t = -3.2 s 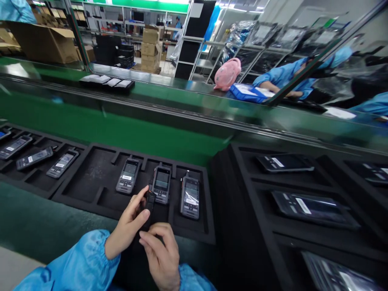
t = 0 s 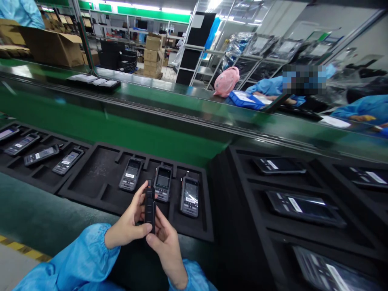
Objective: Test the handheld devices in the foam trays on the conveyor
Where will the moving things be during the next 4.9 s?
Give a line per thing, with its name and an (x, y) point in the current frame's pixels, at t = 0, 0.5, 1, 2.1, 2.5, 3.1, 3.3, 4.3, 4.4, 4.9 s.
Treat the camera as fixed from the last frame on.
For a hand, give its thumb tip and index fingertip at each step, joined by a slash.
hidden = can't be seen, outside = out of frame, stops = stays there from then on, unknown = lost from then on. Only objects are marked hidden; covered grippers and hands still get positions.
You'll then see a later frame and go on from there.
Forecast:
black handheld radio: (150, 209) (100, 163) (98, 167) stops
black handheld radio: (131, 174) (131, 174) (136, 168) (140, 210) (148, 210) (147, 209) (147, 210) (134, 190) (125, 179) (124, 180)
left hand: (152, 226)/(146, 183) (105, 169)/(93, 146) (138, 177)/(135, 159) (137, 209)/(129, 181) (141, 220)/(138, 182) (148, 224)/(139, 183) (149, 227)/(140, 186) (139, 200)/(125, 168) (136, 188)/(124, 159) (172, 188)/(165, 167)
right hand: (148, 235)/(150, 203) (158, 217)/(156, 205) (152, 221)/(150, 208) (144, 238)/(150, 208) (144, 234)/(153, 205) (145, 231)/(153, 204) (145, 233)/(152, 205) (147, 231)/(151, 209) (155, 226)/(156, 209) (155, 222)/(153, 209)

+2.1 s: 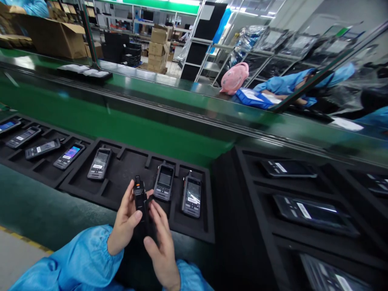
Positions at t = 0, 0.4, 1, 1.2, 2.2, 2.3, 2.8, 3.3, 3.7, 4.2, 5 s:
black handheld radio: (141, 209) (149, 209) (148, 208) (148, 209) (135, 188) (126, 177) stops
black handheld radio: (164, 182) (164, 182) (164, 182) (164, 182) (164, 182) (164, 182) (167, 179) (155, 209) (150, 211) (153, 215) (150, 212)
left hand: (138, 208)/(130, 179) (142, 219)/(140, 180) (149, 223)/(141, 181) (150, 227)/(142, 184) (140, 198)/(127, 165) (137, 186)/(126, 156) (174, 187)/(168, 166) (160, 205)/(156, 176) (156, 208)/(151, 181) (158, 212)/(155, 185) (151, 220)/(144, 179)
right hand: (144, 237)/(151, 207) (145, 233)/(154, 204) (145, 230)/(154, 203) (145, 232)/(154, 204) (147, 230)/(152, 208) (156, 225)/(158, 208) (156, 221)/(154, 208) (155, 230)/(158, 218) (149, 232)/(152, 228) (160, 231)/(150, 225) (145, 237)/(157, 203)

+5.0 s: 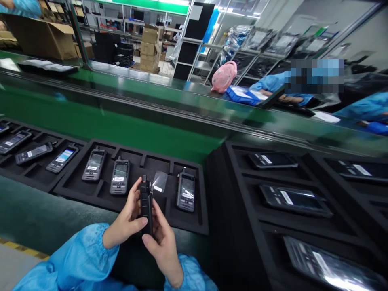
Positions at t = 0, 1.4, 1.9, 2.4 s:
black handheld radio: (146, 209) (153, 214) (155, 213) (144, 203)
left hand: (146, 216)/(139, 178) (151, 219)/(145, 183) (143, 206)/(139, 180) (135, 191)/(137, 178)
right hand: (142, 233)/(152, 200) (156, 225)/(153, 203) (170, 212)/(140, 215) unknown

